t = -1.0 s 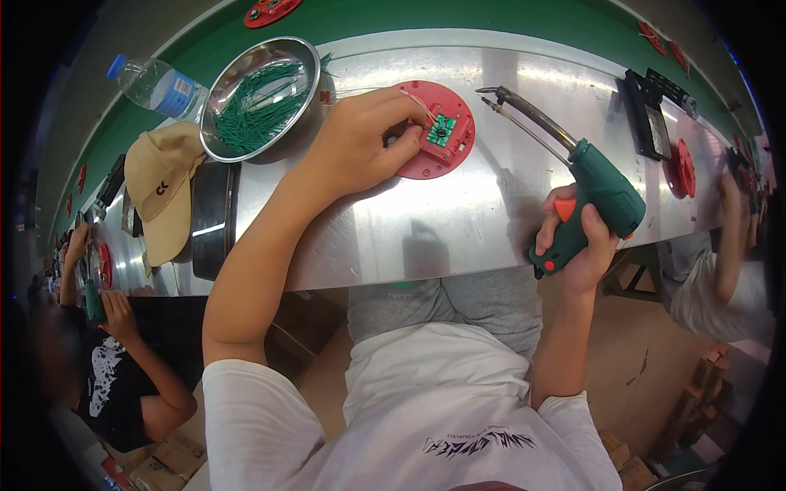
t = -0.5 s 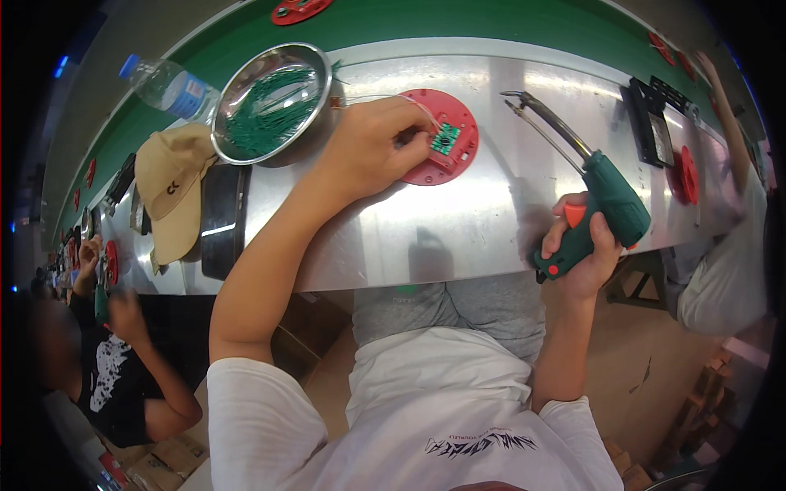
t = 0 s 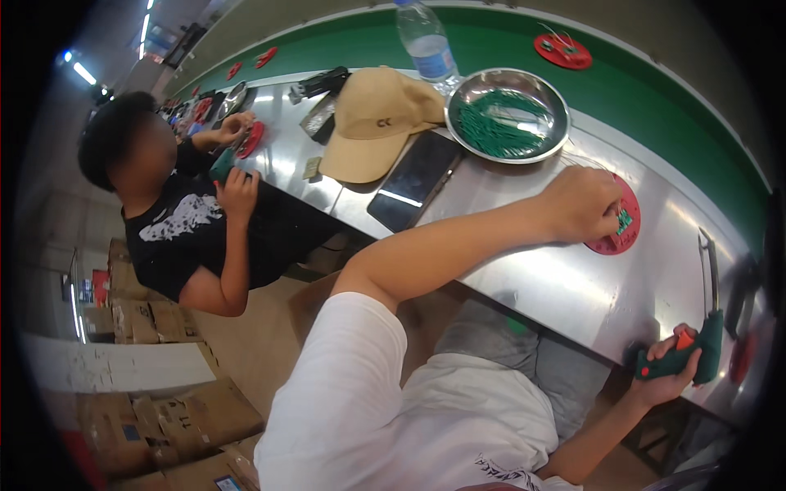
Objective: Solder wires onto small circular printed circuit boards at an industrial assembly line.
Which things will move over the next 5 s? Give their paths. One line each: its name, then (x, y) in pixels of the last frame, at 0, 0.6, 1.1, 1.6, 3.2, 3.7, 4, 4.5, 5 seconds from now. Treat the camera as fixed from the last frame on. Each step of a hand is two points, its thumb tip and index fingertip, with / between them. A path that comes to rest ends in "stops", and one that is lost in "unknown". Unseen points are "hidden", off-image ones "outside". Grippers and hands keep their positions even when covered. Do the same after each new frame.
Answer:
green soldering gun: (705, 338) (715, 349) (713, 353) (708, 340) (709, 344) (656, 338) (657, 334) (656, 333) (664, 327)
red disc with circuit board: (610, 214) (605, 227) (710, 158) stops
red disc with circuit board: (562, 50) (562, 50) (599, 66) (567, 58) (602, 227) stops
left hand: (610, 219)/(608, 208) (588, 245)/(620, 223) (594, 75)/(598, 58) (574, 59)/(556, 46) (554, 123)/(556, 113) (603, 234)/(608, 229) stops
right hand: (696, 351)/(687, 328) (708, 355)/(701, 335) (707, 354)/(699, 336) (705, 336)/(691, 326) (700, 353)/(692, 329) (635, 348)/(647, 322) (635, 345)/(647, 320) (632, 344)/(644, 320) (644, 340)/(650, 316)

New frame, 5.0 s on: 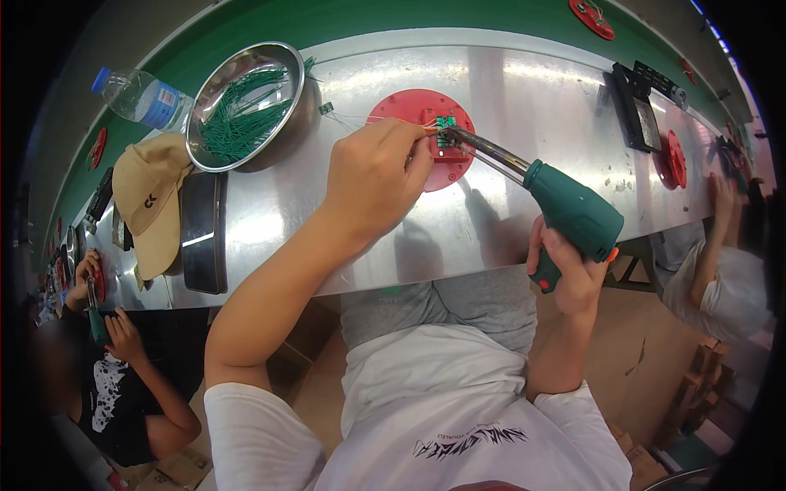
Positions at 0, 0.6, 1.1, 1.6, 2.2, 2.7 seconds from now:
green soldering gun: (569, 206) (594, 211) (564, 217) (575, 202) (614, 182) (634, 193)
red disc with circuit board: (421, 139) (424, 139) (420, 138) (419, 138) (423, 137) (456, 231)
left hand: (425, 144)/(424, 136) (425, 144)/(424, 135) (422, 148)/(426, 139) (420, 144)/(423, 134) (421, 149)/(426, 123) (439, 249)/(474, 219)
right hand: (551, 236)/(543, 202) (574, 230)/(569, 186) (543, 245)/(539, 205) (558, 229)/(548, 194) (608, 190)/(580, 178) (629, 203)/(602, 184)

